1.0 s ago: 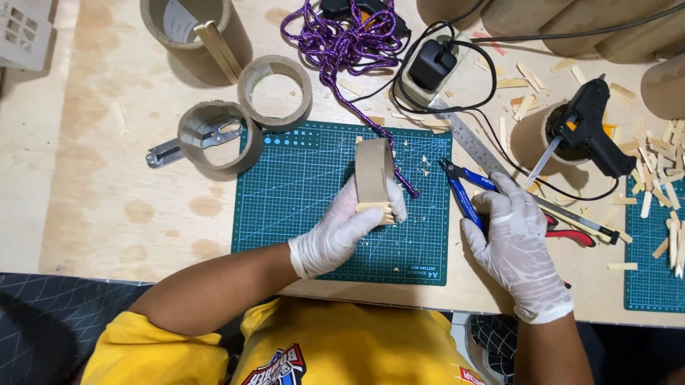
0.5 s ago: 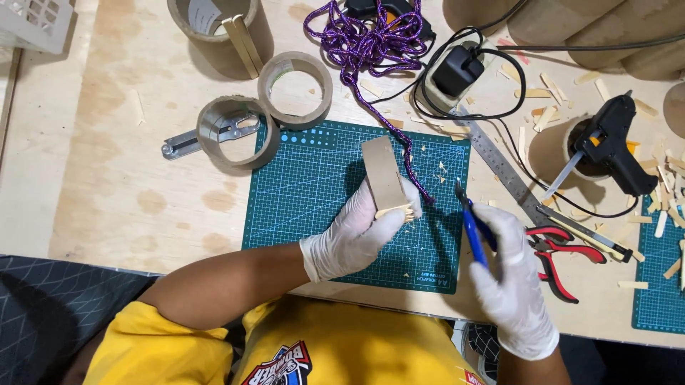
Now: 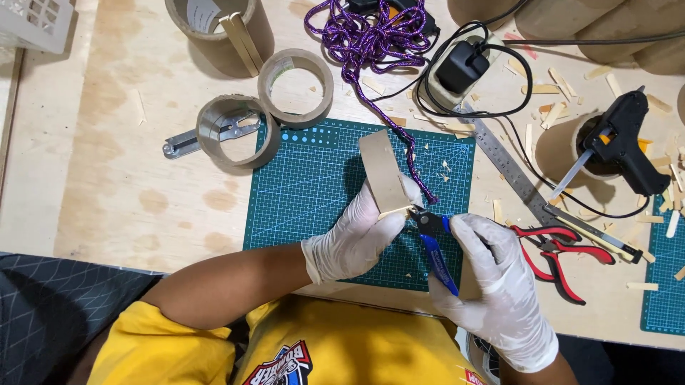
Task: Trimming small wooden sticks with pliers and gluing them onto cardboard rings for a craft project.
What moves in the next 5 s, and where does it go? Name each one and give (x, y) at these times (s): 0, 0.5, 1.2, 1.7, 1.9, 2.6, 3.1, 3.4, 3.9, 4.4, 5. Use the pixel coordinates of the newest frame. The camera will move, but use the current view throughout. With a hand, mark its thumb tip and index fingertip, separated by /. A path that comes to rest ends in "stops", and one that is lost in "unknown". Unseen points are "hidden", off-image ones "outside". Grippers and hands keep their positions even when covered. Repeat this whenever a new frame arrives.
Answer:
cardboard ring with glued wooden sticks: (383, 174) (384, 174) (389, 179) (409, 170) (413, 174) stops
blue-handled cutting pliers: (440, 241) (443, 240) (451, 245) (458, 236) (456, 238) (454, 239) (450, 236) (448, 234) (448, 242) (464, 240) (451, 236)
left hand: (411, 206)/(415, 190) (395, 214)/(415, 188) (396, 217)/(411, 178) (408, 197)/(422, 163) (415, 203)/(430, 180) (421, 208)/(435, 191) (423, 208)/(435, 195) (421, 208)/(433, 197) (423, 209)/(434, 199) (424, 210)/(436, 196) (425, 215)/(434, 193)
right hand: (432, 276)/(454, 220) (444, 270)/(455, 226) (460, 282)/(456, 222) (471, 274)/(456, 216) (464, 269)/(454, 213) (467, 272)/(455, 219) (478, 262)/(443, 217) (473, 261)/(440, 215) (463, 274)/(437, 215) (449, 252)/(442, 211) (434, 245)/(436, 194)

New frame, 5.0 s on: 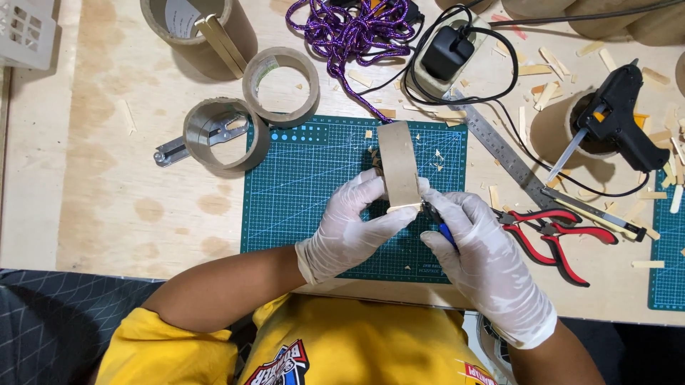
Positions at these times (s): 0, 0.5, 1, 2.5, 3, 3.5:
blue-handled cutting pliers: (443, 226) (443, 223) (443, 220) (441, 217) (452, 211) (449, 214)
left hand: (412, 206)/(422, 184) (411, 204)/(423, 184) (418, 207)/(418, 174) (420, 200)/(418, 167) (415, 194)/(414, 163) (416, 197)/(411, 157)
right hand: (427, 236)/(425, 184) (425, 233)/(433, 202) (426, 224)/(430, 213) (419, 222)/(435, 210) (437, 215)/(443, 207) (429, 224)/(438, 196)

